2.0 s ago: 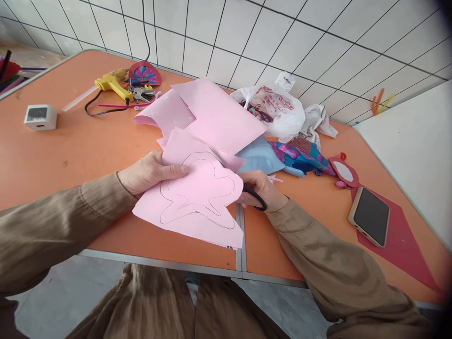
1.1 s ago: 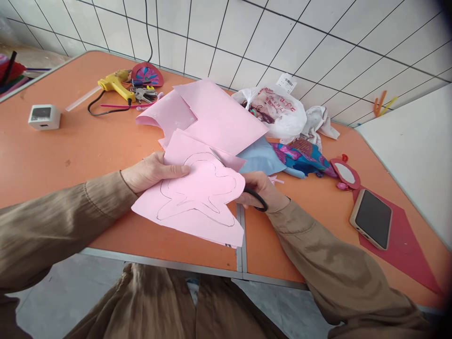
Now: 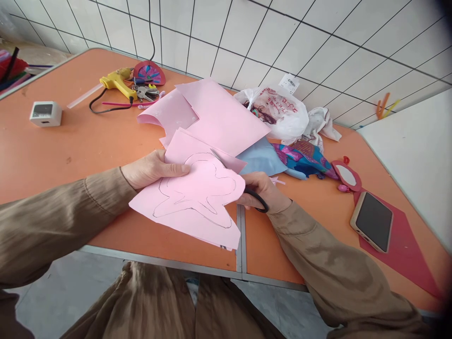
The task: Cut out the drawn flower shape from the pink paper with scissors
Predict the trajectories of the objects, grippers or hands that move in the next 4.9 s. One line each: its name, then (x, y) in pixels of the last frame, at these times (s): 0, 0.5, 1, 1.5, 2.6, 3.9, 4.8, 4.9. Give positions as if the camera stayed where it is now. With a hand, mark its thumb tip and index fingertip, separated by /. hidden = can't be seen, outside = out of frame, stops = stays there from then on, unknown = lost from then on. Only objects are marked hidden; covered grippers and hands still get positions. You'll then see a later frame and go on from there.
pink paper with drawn flower outline: (193, 191) (191, 193) (188, 194) (187, 196) (183, 204) (185, 204) (182, 206) (181, 206)
black-handled scissors: (247, 190) (245, 189) (243, 190) (240, 188) (238, 192) stops
left hand: (197, 169)/(196, 169) (195, 170)/(196, 169) (193, 172)/(192, 173) (193, 171)/(196, 171) (193, 179)/(197, 178) stops
right hand: (231, 202)/(234, 199) (231, 203)/(233, 199) (232, 206)/(238, 202) (233, 207)/(243, 203) (241, 214)/(239, 206) (232, 213)/(235, 205) stops

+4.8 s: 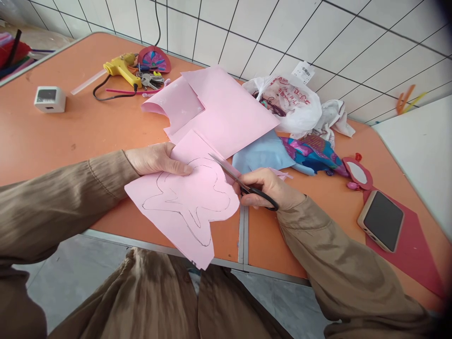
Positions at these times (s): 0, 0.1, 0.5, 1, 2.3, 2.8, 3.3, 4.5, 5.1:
pink paper with drawn flower outline: (186, 196) (185, 196) (183, 197) (179, 200) (212, 155) (247, 111) (236, 120) (242, 118) (233, 121)
black-handled scissors: (242, 185) (241, 185) (241, 186) (241, 190) (267, 128) (312, 106) (304, 109) (309, 111) (298, 115)
left hand: (197, 172)/(203, 172) (197, 172)/(203, 171) (196, 173)/(202, 173) (194, 178)/(200, 175) (228, 137)/(214, 147) (212, 87)/(242, 108) (236, 118)/(232, 113) (230, 102)/(225, 113) (236, 118)/(238, 103)
right hand: (235, 205)/(240, 199) (235, 205)/(240, 199) (236, 206)/(239, 201) (247, 218)/(237, 203) (248, 146)/(241, 117) (284, 117)/(284, 106) (275, 124)/(276, 109) (279, 124)/(280, 114) (269, 130)/(272, 118)

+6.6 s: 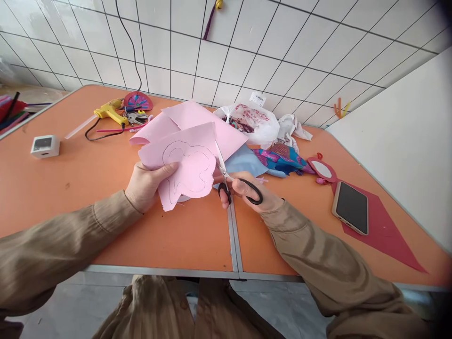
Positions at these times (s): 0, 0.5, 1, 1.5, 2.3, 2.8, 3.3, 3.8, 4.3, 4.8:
pink paper with drawn flower outline: (184, 163) (185, 166) (188, 169) stops
left hand: (180, 163)/(176, 158) (182, 164)/(179, 160) (185, 167)/(181, 163) (186, 168)/(182, 165) (186, 169)/(182, 163) (187, 169)/(183, 164) stops
right hand: (234, 181)/(211, 186) (232, 183)/(213, 188) (229, 183)/(217, 189) (228, 185)/(217, 190) (228, 186)/(215, 190) (227, 189)/(216, 191) (227, 190)/(218, 193) (225, 190)/(221, 194) stops

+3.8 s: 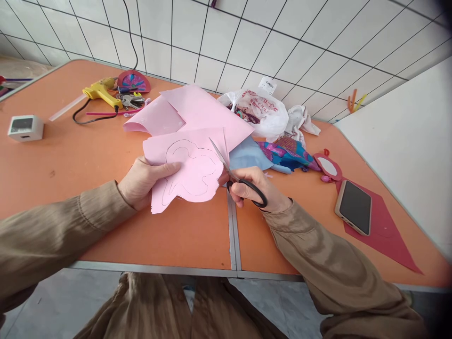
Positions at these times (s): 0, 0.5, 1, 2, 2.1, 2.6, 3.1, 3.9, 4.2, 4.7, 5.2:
right hand: (228, 186)/(221, 189) (227, 186)/(224, 189) (226, 186)/(222, 188) (223, 187)/(221, 188) (223, 185)/(222, 188) (223, 185)/(222, 188) (221, 187)/(222, 189) stops

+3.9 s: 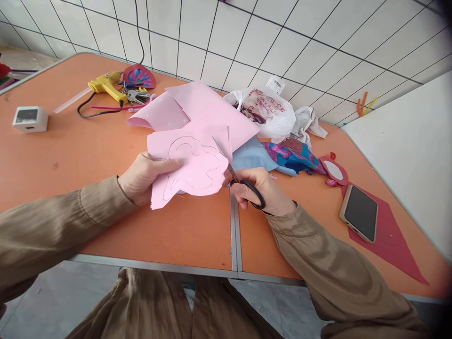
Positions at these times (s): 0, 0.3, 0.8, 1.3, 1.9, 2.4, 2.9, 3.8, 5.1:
right hand: (225, 185)/(223, 188) (224, 186)/(223, 188) (223, 187)/(225, 188) (223, 186)/(224, 187) (224, 189)/(225, 189) (229, 193)/(223, 191) (231, 191)/(225, 192) (231, 191)/(227, 193) (232, 197)/(225, 195)

